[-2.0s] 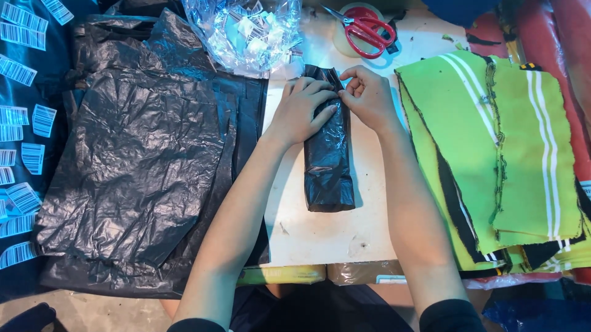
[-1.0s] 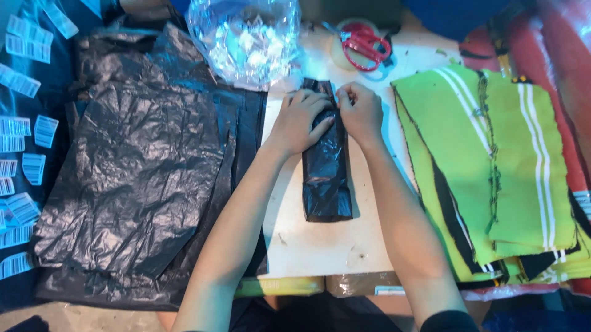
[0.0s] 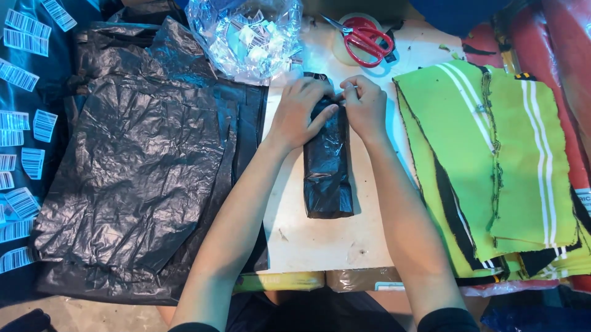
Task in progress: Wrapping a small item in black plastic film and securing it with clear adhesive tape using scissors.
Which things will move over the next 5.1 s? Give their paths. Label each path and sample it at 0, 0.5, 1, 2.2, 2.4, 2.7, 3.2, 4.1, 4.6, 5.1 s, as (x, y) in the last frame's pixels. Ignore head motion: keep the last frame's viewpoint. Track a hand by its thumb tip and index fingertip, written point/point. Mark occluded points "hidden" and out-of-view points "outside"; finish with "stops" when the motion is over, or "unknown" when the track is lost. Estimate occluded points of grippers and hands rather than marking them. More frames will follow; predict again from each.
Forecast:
left hand: (337, 107)/(335, 96) (307, 90)/(301, 90) (309, 92)/(306, 94) (325, 91)/(323, 88) (323, 90)/(322, 86) (322, 90)/(322, 86) (332, 99)/(326, 91) (318, 97)/(312, 74) (323, 98)/(317, 85) (332, 97)/(321, 92)
right hand: (350, 82)/(340, 85) (330, 95)/(325, 93) (327, 96)/(324, 96) (329, 94)/(323, 89) (328, 94)/(321, 88) (332, 92)/(323, 84) (329, 82)/(334, 82) (328, 82)/(330, 75) (326, 86)/(321, 82) (330, 81)/(326, 75)

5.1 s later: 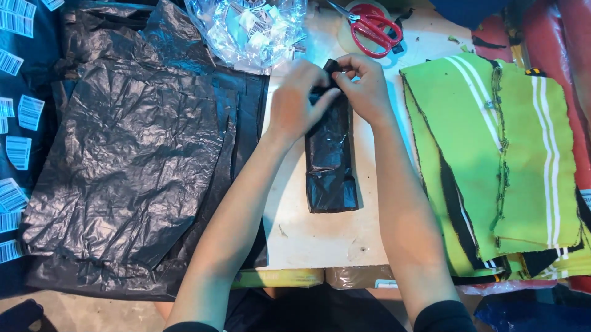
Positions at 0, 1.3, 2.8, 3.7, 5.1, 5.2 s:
small black plastic-wrapped package: (331, 141) (333, 132) (331, 127) (329, 122) (315, 122) (319, 128)
left hand: (336, 90)/(325, 84) (306, 82)/(313, 75) (324, 91)/(322, 65) (319, 83)/(322, 65) (321, 89)/(326, 86) (321, 83)/(317, 91)
right hand: (334, 72)/(330, 67) (334, 87)/(326, 85) (330, 87)/(333, 62) (350, 70)/(344, 47) (345, 73)/(343, 68) (343, 75)/(342, 68)

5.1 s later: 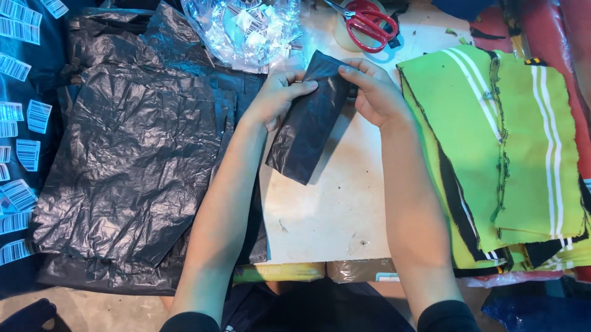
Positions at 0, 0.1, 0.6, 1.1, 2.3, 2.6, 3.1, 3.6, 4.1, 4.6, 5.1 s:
small black plastic-wrapped package: (311, 117) (316, 122) (324, 127) (322, 132) (329, 133) (328, 134) (323, 133) (325, 134) (328, 135) stops
red-handled scissors: (363, 22) (363, 22) (363, 22) (363, 22) (363, 22) (363, 22) (347, 28) (352, 36) (366, 61) (358, 63) (347, 69)
roll of clear adhesive tape: (359, 24) (359, 24) (359, 24) (359, 24) (359, 24) (359, 24) (359, 24) (359, 24) (384, 33) (381, 25) (370, 26)
left hand: (316, 83)/(321, 80) (315, 78)/(312, 85) (314, 78)/(317, 72) (314, 74)/(305, 66) (320, 84)/(313, 64) (317, 82)/(314, 70) (316, 84)/(314, 76) stops
right hand: (339, 66)/(337, 62) (338, 68)/(337, 62) (334, 71)/(336, 65) (327, 76)/(335, 69) (354, 54)/(364, 39) (343, 51)/(359, 15) (344, 42)/(360, 21) (349, 53)/(368, 28) (362, 70)/(377, 66) (353, 72)/(372, 50) (347, 82)/(346, 50)

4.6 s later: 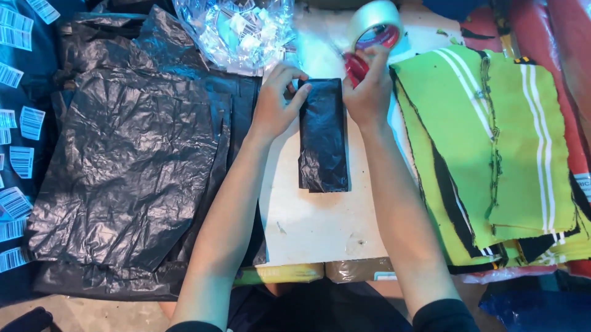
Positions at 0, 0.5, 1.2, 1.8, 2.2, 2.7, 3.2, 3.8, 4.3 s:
small black plastic-wrapped package: (323, 136) (325, 137) (325, 138) (319, 160) stops
red-handled scissors: (352, 65) (341, 71) (380, 62) (354, 81) (339, 87) (376, 52) (370, 49) (371, 57) (371, 57)
roll of clear adhesive tape: (374, 28) (363, 29) (384, 38) (343, 47) (301, 61) (297, 62) (301, 65) (300, 69) (293, 66)
left hand: (309, 83)/(309, 80) (308, 85)/(309, 80) (310, 87)/(311, 82) (325, 92)/(298, 46) (305, 79)/(279, 53) (309, 89)/(278, 71) (313, 92)/(284, 68) (310, 93)/(282, 71) (303, 75)/(287, 60)
right hand: (348, 74)/(366, 52) (342, 84)/(340, 52) (385, 73)/(382, 55) (360, 68)/(356, 44) (342, 84)/(333, 51) (353, 61)/(383, 45) (369, 52)/(392, 30) (302, 86)/(323, 54) (296, 81)/(305, 74)

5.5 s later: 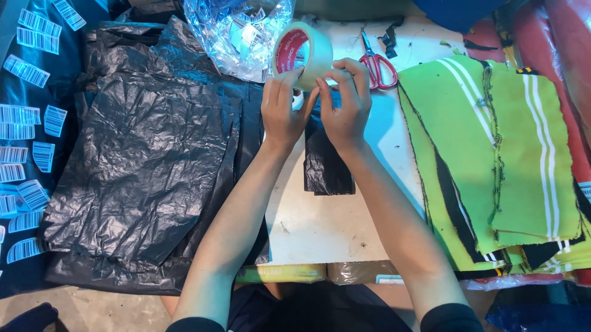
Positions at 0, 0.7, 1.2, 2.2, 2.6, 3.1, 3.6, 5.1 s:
roll of clear adhesive tape: (303, 55) (295, 63) (295, 63) (293, 64) (292, 64) (295, 63) (300, 66) (292, 63)
left hand: (319, 87)/(300, 70) (313, 91)/(295, 77) (312, 90)/(294, 76) (312, 92)/(294, 78) (312, 93)/(293, 78) (316, 92)/(295, 78) (321, 96)/(304, 83) (316, 92)/(297, 76)
right hand: (322, 78)/(326, 74) (321, 85)/(315, 85) (317, 84)/(313, 72) (316, 84)/(313, 68) (315, 83)/(313, 74) (319, 78)/(316, 64) (327, 78)/(325, 75) (317, 81)/(313, 80)

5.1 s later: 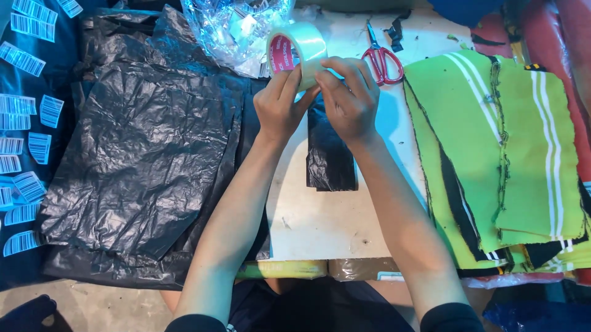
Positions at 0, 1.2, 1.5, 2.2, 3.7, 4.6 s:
roll of clear adhesive tape: (296, 54) (302, 59) (307, 62) (302, 61) (311, 91) (312, 98)
left hand: (321, 85)/(301, 69) (323, 91)/(306, 67) (327, 91)/(311, 69) (327, 91)/(307, 69) (329, 99)/(311, 68) (326, 83)/(307, 70)
right hand: (323, 73)/(318, 73) (326, 77)/(325, 70) (333, 80)/(334, 79) (328, 75)/(325, 70) (332, 73)/(333, 74) (343, 62)/(346, 64)

